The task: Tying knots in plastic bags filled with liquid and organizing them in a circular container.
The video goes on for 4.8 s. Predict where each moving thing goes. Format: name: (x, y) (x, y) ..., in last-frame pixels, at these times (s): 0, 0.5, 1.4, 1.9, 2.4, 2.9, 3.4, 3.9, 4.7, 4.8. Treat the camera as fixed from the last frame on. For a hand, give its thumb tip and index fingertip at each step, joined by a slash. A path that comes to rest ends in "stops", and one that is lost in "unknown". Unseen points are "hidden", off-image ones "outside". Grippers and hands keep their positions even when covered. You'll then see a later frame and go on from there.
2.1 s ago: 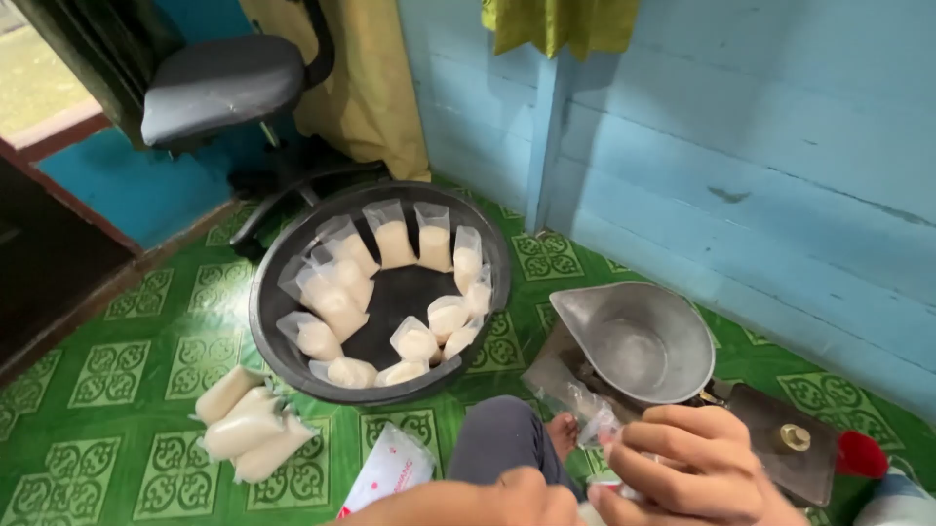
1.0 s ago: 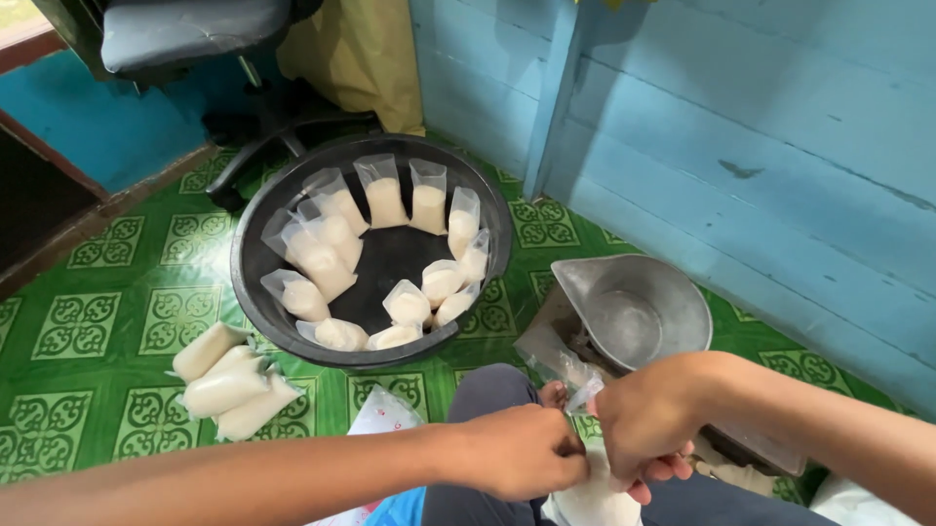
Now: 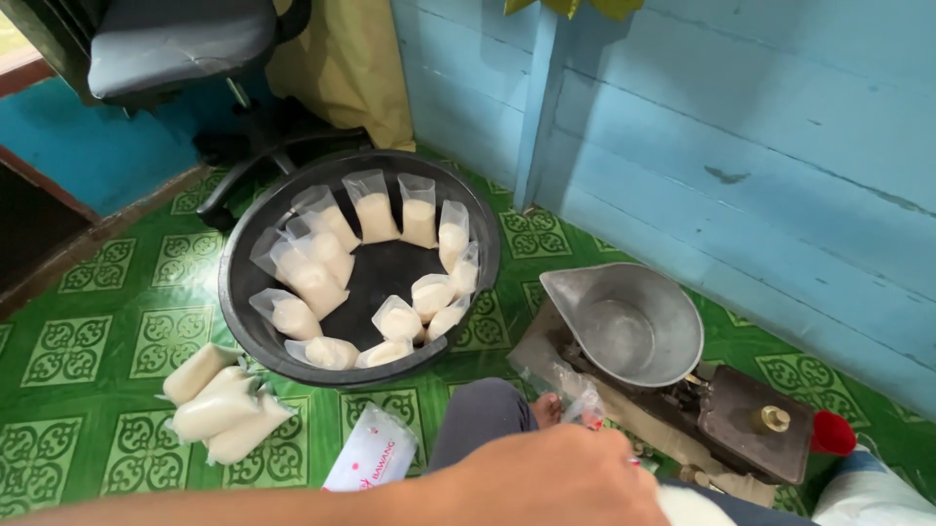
knotted plastic bag with white filling: (690, 510) (531, 436) (518, 424) (518, 420) (520, 421) (518, 421) (514, 419) (507, 432) (511, 414) (513, 414)
left hand: (610, 524)/(605, 518) (518, 452)/(494, 453) (508, 412)/(510, 431) (500, 415)/(524, 409) (520, 413)/(521, 410) (516, 411)/(507, 395) (517, 411)/(497, 402) (519, 416)/(523, 402) (492, 399)/(487, 402) (497, 399)/(492, 400)
right hand: (643, 496)/(619, 500) (573, 444)/(581, 443) (557, 407)/(553, 432) (544, 413)/(529, 403) (535, 402)/(529, 394) (536, 404)/(529, 406) (539, 425)/(536, 410) (515, 410)/(523, 416) (556, 423)/(554, 413) (553, 425)/(551, 415)

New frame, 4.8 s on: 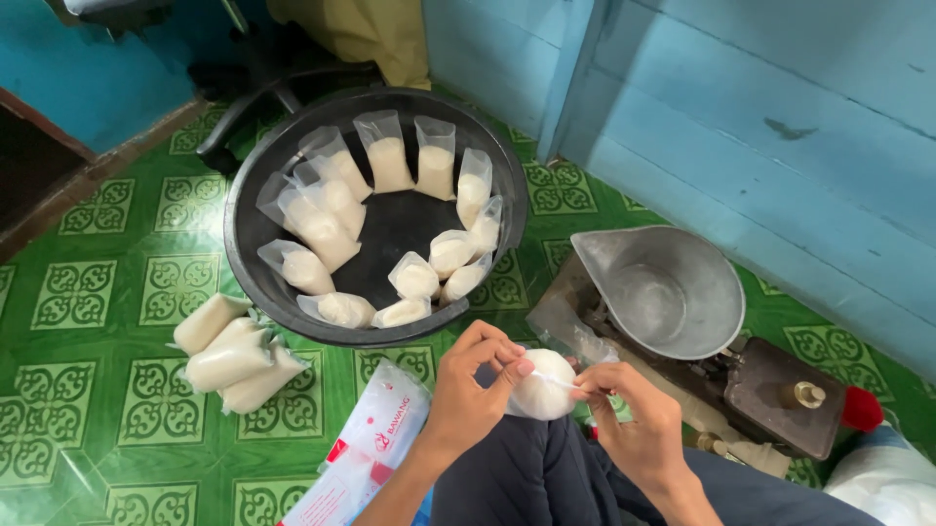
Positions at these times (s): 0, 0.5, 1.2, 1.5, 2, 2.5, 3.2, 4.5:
knotted plastic bag with white filling: (543, 384) (538, 387) (541, 399) (536, 402) (544, 396) (540, 391) (538, 388) (538, 382)
left hand: (526, 368)/(521, 369) (542, 381)/(561, 347) (510, 401)/(532, 395) (515, 408)/(529, 402) (535, 381)/(552, 369) (548, 382)/(537, 371) (538, 378)/(521, 344) (540, 375)/(541, 371)
right hand: (584, 396)/(585, 387) (554, 399)/(566, 380) (585, 388)/(575, 388) (576, 399)/(567, 391) (572, 361)/(571, 380) (562, 370)/(571, 342) (559, 369)/(552, 365) (552, 382)/(561, 381)

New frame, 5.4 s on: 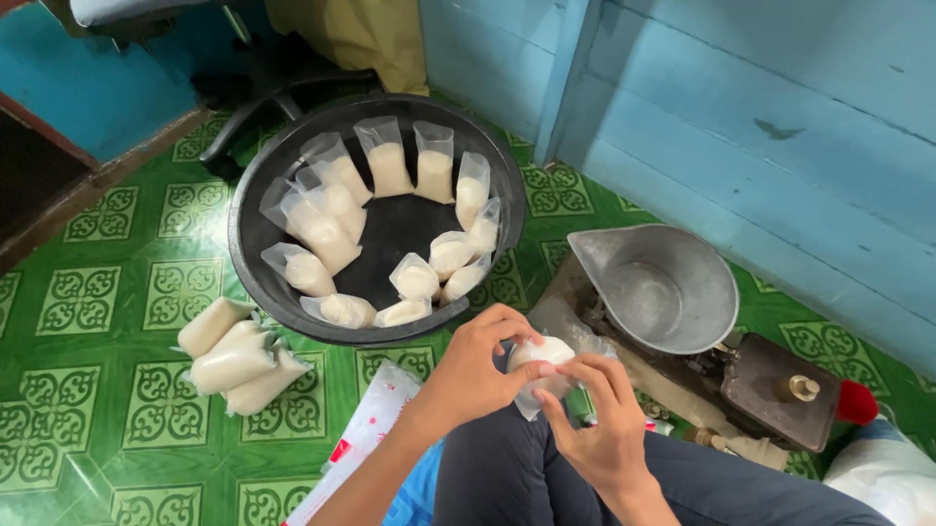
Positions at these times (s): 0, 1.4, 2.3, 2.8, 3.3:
knotted plastic bag with white filling: (541, 371) (541, 394) (359, 400) (260, 359) (211, 327)
left hand: (544, 373)/(538, 349) (260, 429)/(254, 427) (224, 498)/outside (225, 493)/outside (240, 491)/outside
right hand: (542, 394)/(562, 369) (579, 381)/(538, 366) (342, 450)/(365, 364) (260, 388)/(276, 332) (212, 358)/(209, 316)

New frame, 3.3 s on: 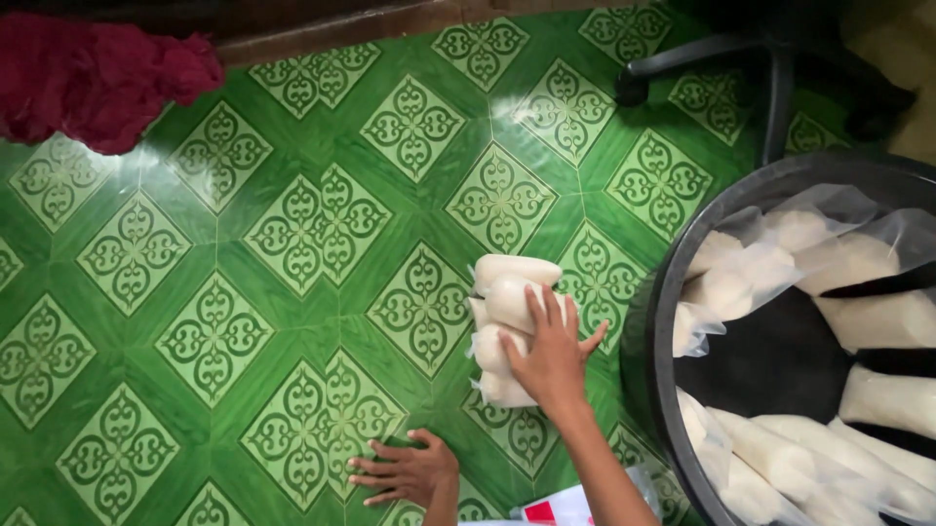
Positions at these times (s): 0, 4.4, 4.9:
open plastic bag with white filling: (819, 450) outside outside
right hand: (501, 338)/(529, 289) outside outside

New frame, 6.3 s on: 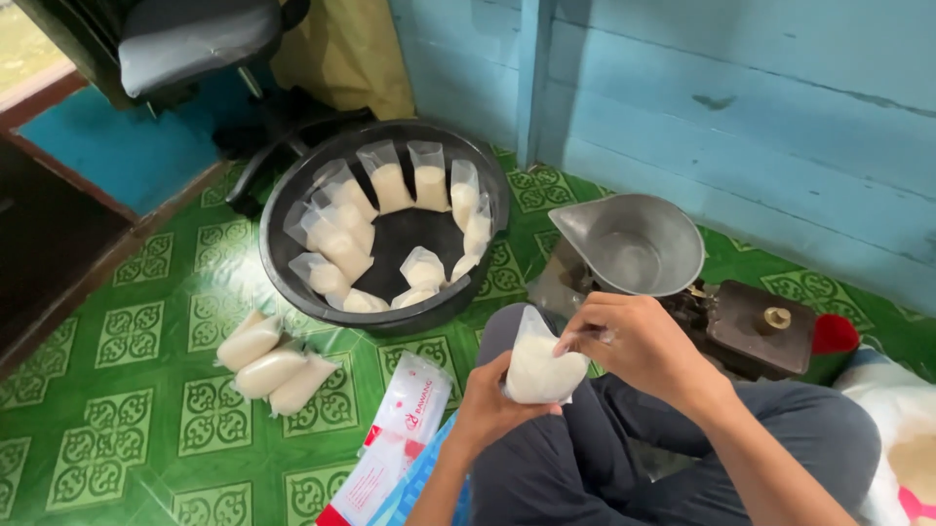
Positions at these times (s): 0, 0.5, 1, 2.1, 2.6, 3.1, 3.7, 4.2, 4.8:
open plastic bag with white filling: (543, 365) (526, 335) (526, 328) (534, 327) (523, 325) (523, 313) (525, 343) (537, 382) (547, 377)
left hand: (555, 415)/(538, 364) (542, 368)/(534, 317) (532, 359)/(525, 301) (534, 322)/(532, 318) (532, 322)/(527, 320) (543, 348)/(529, 296) (553, 363)/(546, 333) (552, 394)/(542, 373) (536, 391)/(548, 380)
right hand: (575, 347)/(564, 348) (549, 329)/(550, 324) (567, 347)/(545, 317) (578, 326)/(574, 323) (527, 320)/(526, 282) (549, 294)/(543, 288) (530, 302)/(553, 318) (535, 340)/(567, 350) (545, 332)/(593, 338)

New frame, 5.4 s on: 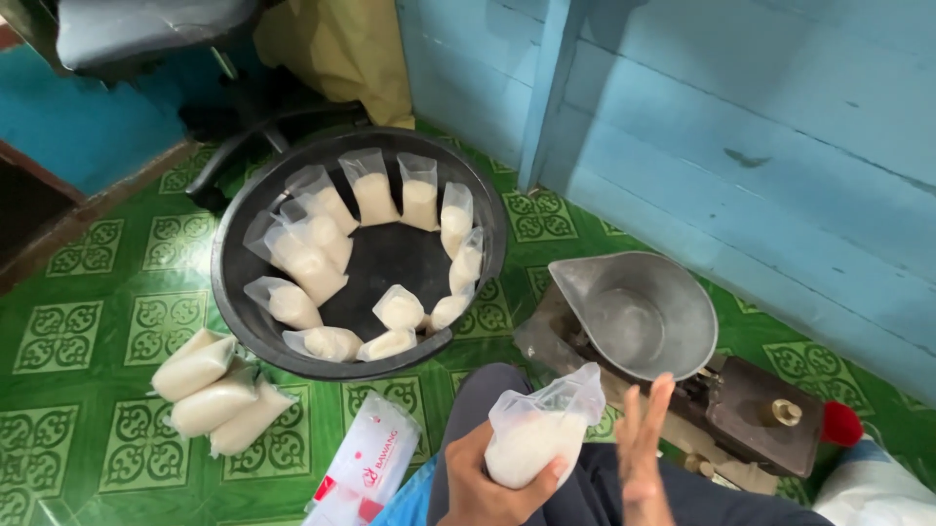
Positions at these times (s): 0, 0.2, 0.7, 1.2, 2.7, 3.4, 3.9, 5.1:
open plastic bag with white filling: (538, 435) (536, 425) (542, 447) (547, 466) (531, 477) (552, 498) (494, 432) (524, 405)
left hand: (554, 464)/(536, 424) (556, 454)/(534, 414) (556, 508)/(506, 396) (556, 525)/(561, 454) (562, 504)/(551, 460) outside/(548, 483) (522, 462)/(511, 397) (503, 399)/(503, 387)
right hand: (652, 490)/(657, 384) (610, 477)/(560, 412) unknown

